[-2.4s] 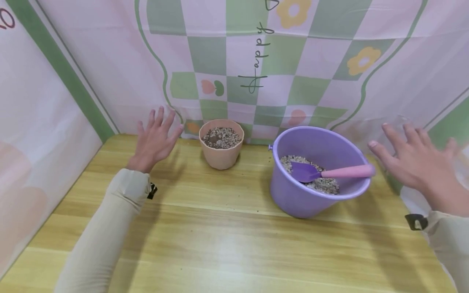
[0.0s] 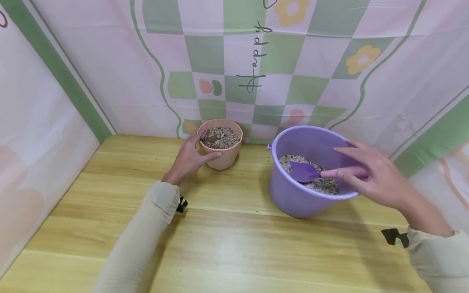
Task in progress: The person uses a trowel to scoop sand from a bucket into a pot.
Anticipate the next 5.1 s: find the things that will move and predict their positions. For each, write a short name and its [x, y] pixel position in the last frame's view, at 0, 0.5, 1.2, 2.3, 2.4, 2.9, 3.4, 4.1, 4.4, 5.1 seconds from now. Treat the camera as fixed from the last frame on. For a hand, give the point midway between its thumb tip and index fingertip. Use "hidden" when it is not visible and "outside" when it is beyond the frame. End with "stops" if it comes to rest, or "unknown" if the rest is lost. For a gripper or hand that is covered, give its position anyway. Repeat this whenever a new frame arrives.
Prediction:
small peach flower pot: [221, 144] [221, 144] [220, 145] [218, 153] [219, 154] [219, 160] [220, 164] [222, 170] [224, 173] [225, 176]
purple trowel with pink handle: [328, 173] [328, 173] [328, 173] [330, 172] [331, 171] [336, 171] [339, 171] [343, 171] [346, 171] [349, 171]
left hand: [223, 139] [223, 140] [223, 145] [219, 157] [219, 158] [219, 163] [219, 167] [219, 174] [219, 177] [221, 180]
right hand: [345, 163] [339, 178] [339, 179] [340, 175] [341, 176] [348, 174] [353, 174] [360, 174] [363, 174] [367, 174]

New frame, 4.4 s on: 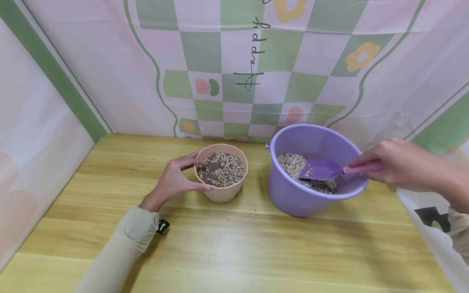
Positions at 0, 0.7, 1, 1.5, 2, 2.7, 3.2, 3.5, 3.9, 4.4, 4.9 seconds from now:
purple trowel with pink handle: [345, 170] [349, 169] [351, 170] [351, 170] [348, 171] [347, 173] [345, 174] [349, 175] [354, 175] [351, 178] [344, 178]
left hand: [218, 177] [219, 180] [219, 178] [254, 166] [297, 170] stops
right hand: [363, 173] [367, 173] [370, 173] [369, 173] [364, 174] [358, 178] [356, 180] [359, 180] [365, 180] [362, 182] [357, 182]

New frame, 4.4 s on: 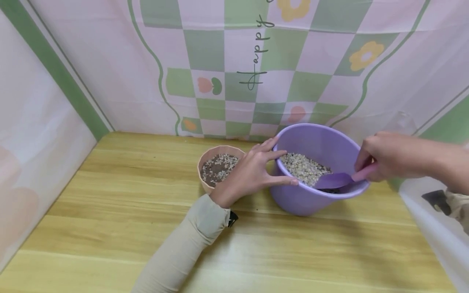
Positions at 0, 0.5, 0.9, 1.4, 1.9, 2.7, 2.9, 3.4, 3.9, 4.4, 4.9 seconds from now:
purple trowel with pink handle: [354, 177] [347, 178] [343, 177] [342, 177] [341, 178] [338, 177] [337, 177] [336, 176] [331, 174] [330, 174] [325, 173]
right hand: [365, 182] [360, 182] [353, 182] [352, 182] [351, 183] [347, 181] [347, 182] [346, 181] [341, 178] [341, 179] [337, 177]

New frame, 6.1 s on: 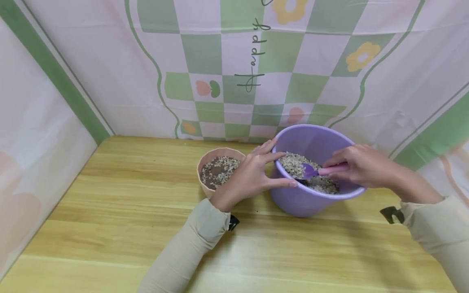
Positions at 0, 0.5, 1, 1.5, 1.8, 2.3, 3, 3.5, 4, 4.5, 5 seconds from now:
purple trowel with pink handle: [322, 171] [322, 170] [322, 168] [322, 167] [324, 165] [329, 163] [335, 160] [338, 158] [339, 155] stops
left hand: [300, 169] [300, 168] [300, 168] [300, 168] [300, 168] [300, 168] [299, 167] [297, 166] [275, 163] [241, 160] [229, 171]
right hand: [337, 173] [336, 173] [336, 170] [337, 169] [339, 169] [344, 168] [353, 164] [358, 163] [356, 160] stops

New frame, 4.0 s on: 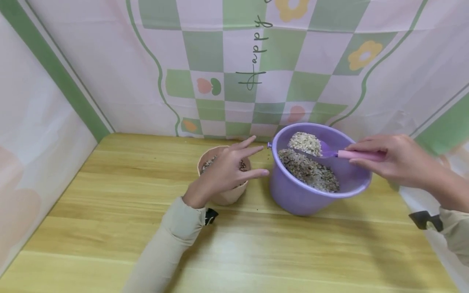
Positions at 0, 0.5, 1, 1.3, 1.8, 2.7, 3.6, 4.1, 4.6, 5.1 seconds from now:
purple trowel with pink handle: [340, 154] [340, 152] [338, 151] [334, 152] [326, 152] [303, 155] [281, 159] [273, 160] [267, 161] [266, 163]
left hand: [275, 161] [242, 158] [230, 169] [228, 170] [225, 169] stops
right hand: [357, 159] [358, 157] [355, 156] [351, 157] [342, 158] [318, 159] [297, 160] [291, 164] [283, 164] [280, 166]

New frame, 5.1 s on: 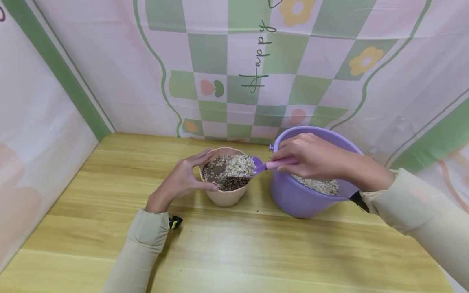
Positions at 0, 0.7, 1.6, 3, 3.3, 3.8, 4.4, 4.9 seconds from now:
purple trowel with pink handle: [267, 165] [264, 165] [264, 164] [275, 156] [284, 151] [305, 145] [330, 142] [334, 150]
right hand: [282, 168] [278, 168] [284, 167] [294, 161] [298, 156] [322, 151] [347, 147] [353, 155]

